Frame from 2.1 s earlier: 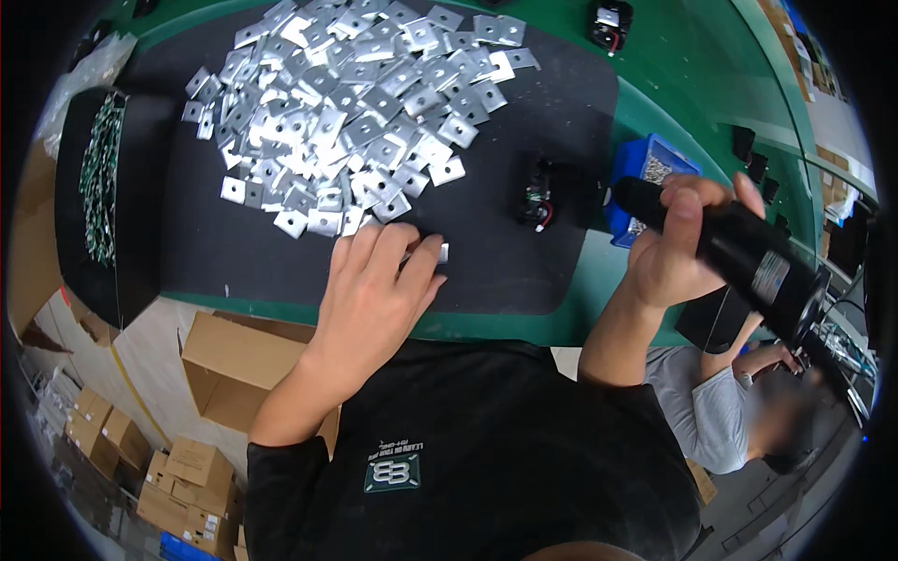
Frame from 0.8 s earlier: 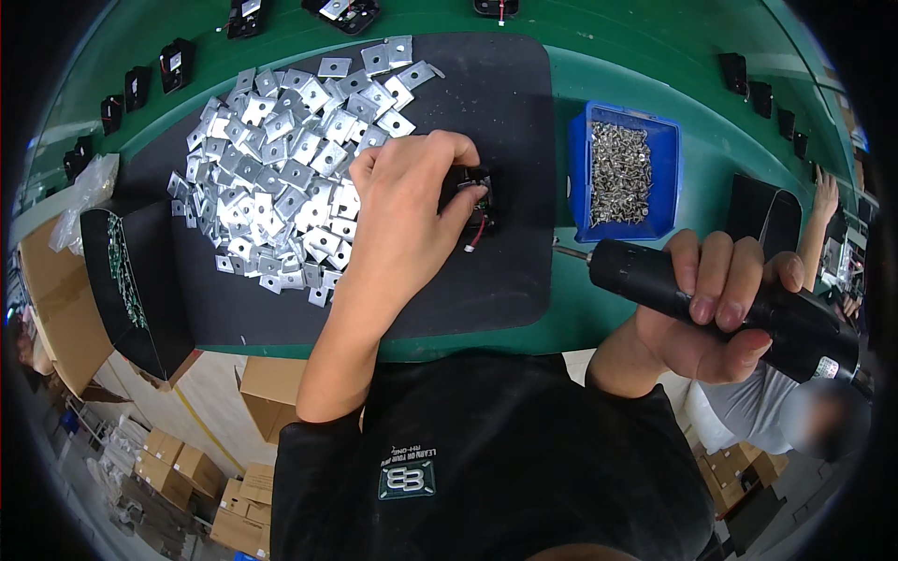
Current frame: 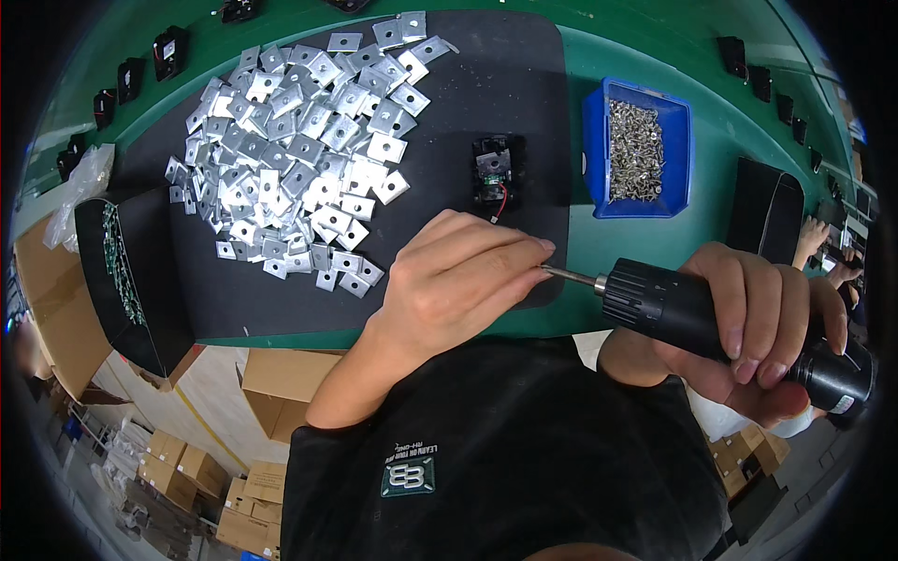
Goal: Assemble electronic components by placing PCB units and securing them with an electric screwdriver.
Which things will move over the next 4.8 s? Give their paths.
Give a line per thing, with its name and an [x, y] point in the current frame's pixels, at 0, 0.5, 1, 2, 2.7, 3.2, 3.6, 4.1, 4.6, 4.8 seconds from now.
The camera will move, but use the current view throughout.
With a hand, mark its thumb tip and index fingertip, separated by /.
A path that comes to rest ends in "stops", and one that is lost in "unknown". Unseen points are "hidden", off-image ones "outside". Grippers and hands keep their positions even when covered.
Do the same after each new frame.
black electric screwdriver: [730, 325] [724, 341] [722, 347] [719, 333] [709, 338] [708, 265] [694, 249] [695, 250] [708, 278] [752, 269]
black housing with circuit board: [495, 170] [495, 170] [495, 170] [495, 170] [495, 170] [495, 170] [503, 184] [503, 186] [506, 174] [521, 178]
silver metal bracket: [491, 163] [491, 163] [491, 163] [491, 163] [491, 163] [491, 163] [502, 170] [504, 170] [509, 161] [526, 170]
small silver screw: [543, 268] [532, 292] [527, 293] [526, 279] [517, 291] [517, 181] [502, 169] hidden hidden hidden
left hand: [527, 270]/[535, 244] [511, 301]/[524, 278] [512, 300]/[526, 278] [513, 285]/[528, 265] [512, 291]/[529, 269] [466, 221]/[486, 126] [486, 221]/[503, 133] [487, 221]/[507, 137] [501, 213]/[518, 132] [506, 219]/[534, 134]
right hand: [770, 436]/[830, 346] [771, 441]/[827, 369] [765, 444]/[827, 375] [740, 434]/[805, 393] [733, 432]/[784, 410] [732, 333]/[800, 264] [695, 295]/[763, 202] [650, 259]/[715, 226] [611, 249]/[680, 224] [670, 261]/[746, 208]

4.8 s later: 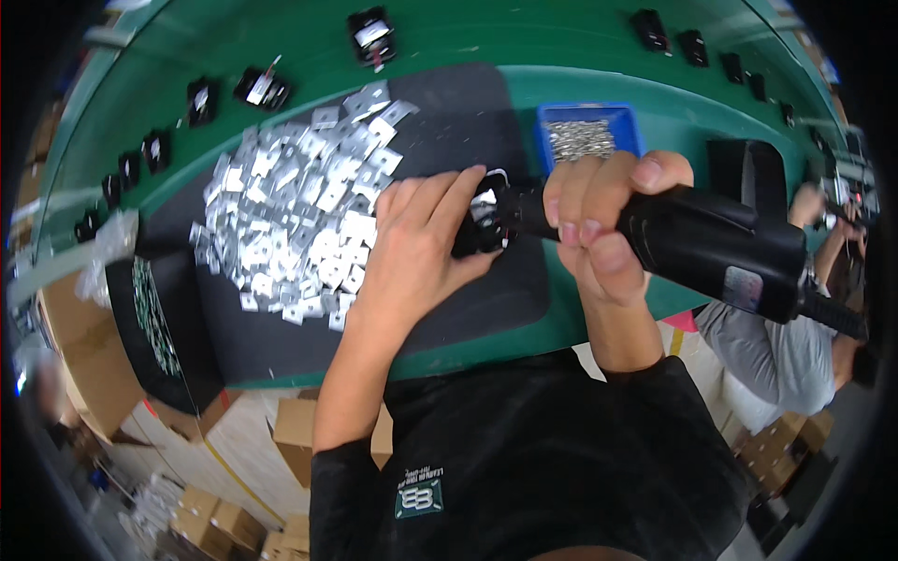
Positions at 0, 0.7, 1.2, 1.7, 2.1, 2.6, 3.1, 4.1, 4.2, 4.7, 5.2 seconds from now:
black electric screwdriver: [673, 236] [784, 243] [750, 202] [754, 225] [729, 222] [738, 239] [733, 244] [722, 233] [724, 235] [729, 242] [714, 244]
black housing with circuit board: [485, 213] [528, 143] [423, 23] stops
black housing with circuit board: hidden hidden [674, 29] [643, 36] [478, 88] [446, 194] stops
silver metal bracket: [484, 205] [527, 128] [465, 55] [423, 16] stops
silver metal bracket: hidden hidden hidden hidden hidden [384, 236] [411, 240] [418, 235] [438, 219] [454, 191] [445, 187]
small silver screw: hidden hidden hidden hidden hidden hidden hidden [573, 211] [571, 214] [576, 219] [535, 249]
left hand: [480, 251]/[484, 173] [519, 171]/[550, 89] [510, 16]/outside [637, 50]/[631, 14] [474, 143]/[476, 40] [377, 234]/[375, 190] [405, 260]/[409, 224] [400, 252]/[396, 243] [413, 230]/[409, 219] [445, 192]/[446, 164] [516, 271]/[498, 215]
right hand: [590, 252]/[652, 183] [826, 299]/[849, 221] [737, 209]/[759, 162] [763, 238]/[784, 197] [754, 238]/[774, 194] [765, 249]/[781, 203] [763, 254]/[778, 200] [764, 251]/[776, 188] [769, 259]/[780, 198] [768, 270]/[774, 210] [769, 280]/[777, 204]

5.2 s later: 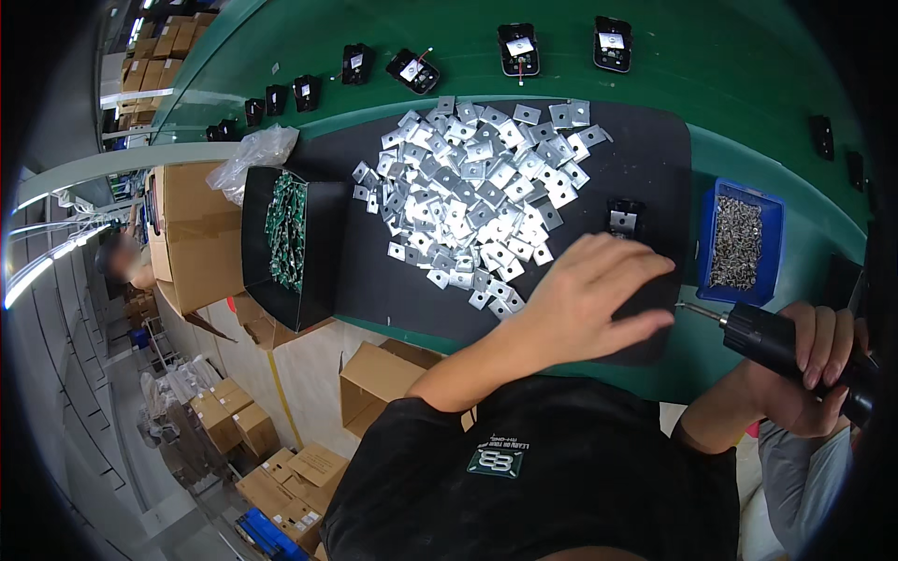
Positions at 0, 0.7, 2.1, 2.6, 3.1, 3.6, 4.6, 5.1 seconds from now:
black electric screwdriver: [807, 358] [779, 372] [779, 314] [770, 292] [772, 294] [761, 292] [763, 324] [775, 354]
black housing with circuit board: [624, 222] [624, 222] [624, 239] [631, 236] stops
small silver screw: [679, 304] [656, 321] [652, 238] [646, 237] [641, 236] hidden hidden [635, 290]
left hand: [658, 316]/[665, 265] [652, 332]/[663, 304] [611, 267]/[637, 193] [619, 267]/[645, 197] [625, 299]/[647, 209] [612, 284]/[629, 205] [629, 306]/[645, 233] [629, 291]/[636, 271]
right hand: [831, 406]/[860, 344] [804, 444]/[853, 366] [765, 309]/[815, 249] [753, 270]/[803, 224] [790, 309]/[832, 245] [748, 283]/[789, 229] [798, 366]/[832, 300] [804, 425]/[852, 349]

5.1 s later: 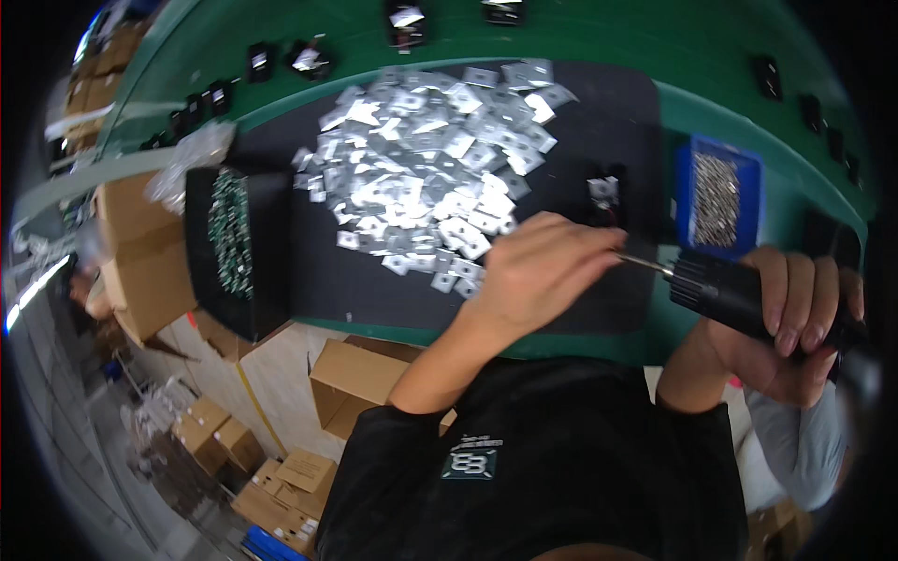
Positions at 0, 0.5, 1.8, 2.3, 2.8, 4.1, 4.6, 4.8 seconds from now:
black electric screwdriver: [779, 311] [779, 333] [778, 314] [769, 264] [767, 248] [759, 189] [769, 203] [757, 241]
black housing with circuit board: [605, 198] [605, 198] [605, 198] [607, 204] [615, 194] outside stops
silver metal bracket: [603, 189] [603, 189] [603, 189] [609, 192] [619, 180] hidden hidden hidden
small silver screw: [617, 254] [620, 282] [627, 253] hidden hidden hidden hidden hidden
left hand: [606, 255]/[613, 233] [610, 296]/[616, 269] [614, 278]/[607, 190] [595, 241]/[614, 165] [607, 229]/[624, 154] [181, 75]/[174, 79] [194, 89]/[194, 87] [194, 73]/[188, 73]
right hand: [818, 383]/[857, 302] [826, 394]/[863, 329] [789, 392]/[845, 319] [753, 246]/[798, 200] [723, 218]/[768, 205] [716, 164]/[743, 135] [721, 187]/[750, 168] [715, 221]/[743, 212]

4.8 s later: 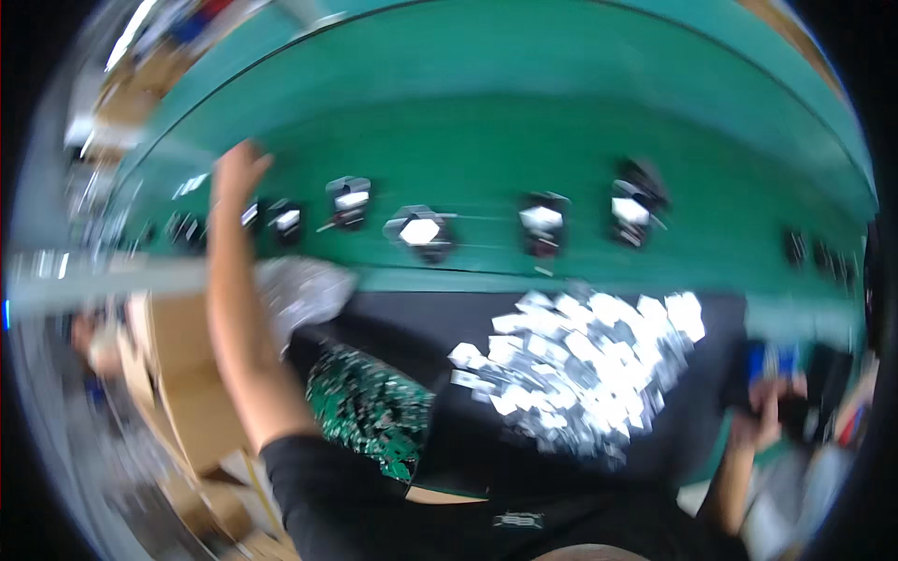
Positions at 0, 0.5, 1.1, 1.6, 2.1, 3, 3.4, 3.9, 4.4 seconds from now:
black electric screwdriver: [789, 407] [799, 442] [833, 407] [837, 419] [827, 424] [819, 421] stops
black housing with circuit board: [794, 248] [794, 248] [794, 248] [784, 243] [705, 406] stops
silver metal bracket: hidden hidden [731, 370] hidden hidden [704, 406] stops
left hand: [264, 162]/[254, 157] [586, 426]/[610, 417] [728, 360]/[727, 357] [771, 262]/[776, 213] [677, 427]/[707, 373] [694, 408]/[698, 402] [686, 408]/[691, 404] [684, 409]/[693, 407] [691, 400]/[703, 375]
right hand: [767, 397]/[783, 388] [784, 440]/[807, 410] [823, 395]/[839, 377] [826, 422]/[842, 394] [826, 429]/[844, 393] [820, 420]/[840, 393] [818, 419]/[839, 390] stops

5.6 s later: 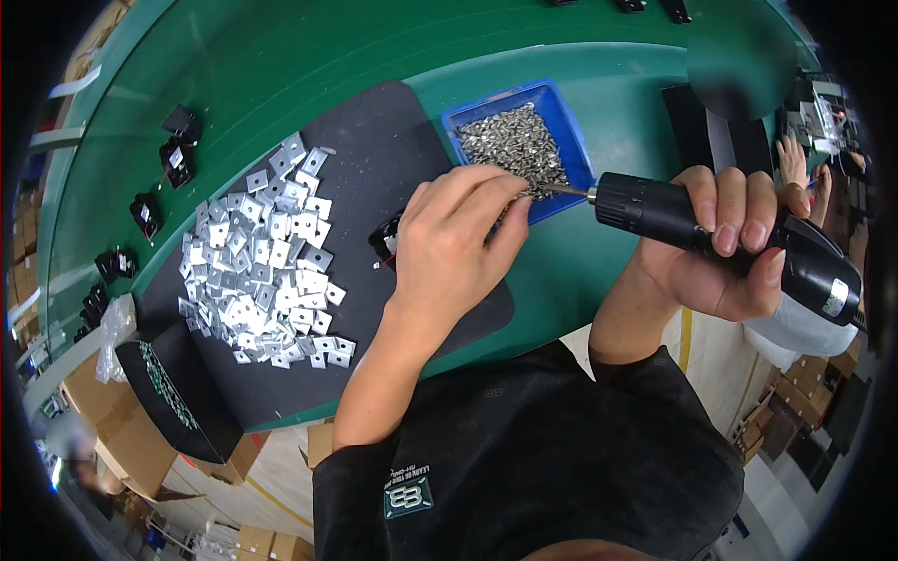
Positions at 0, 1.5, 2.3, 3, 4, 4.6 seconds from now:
black electric screwdriver: [730, 231] [760, 277] [625, 317] [618, 299] [481, 242] [598, 257]
black housing with circuit board: [387, 241] [387, 241] [387, 241] [387, 241] [409, 255] [400, 248]
small silver screw: [537, 185] [479, 320] [434, 324] [418, 311] [350, 255] hidden
left hand: [516, 204]/[518, 190] [435, 299]/[436, 300] [457, 314]/[443, 307] [457, 316]/[428, 277] [431, 280]/[391, 214] [417, 277]/[382, 215]
right hand: [774, 271]/[808, 198] [712, 354]/[718, 206] [696, 401]/[758, 301] [687, 381]/[739, 281] [454, 257]/[491, 171] [625, 328]/[696, 138]

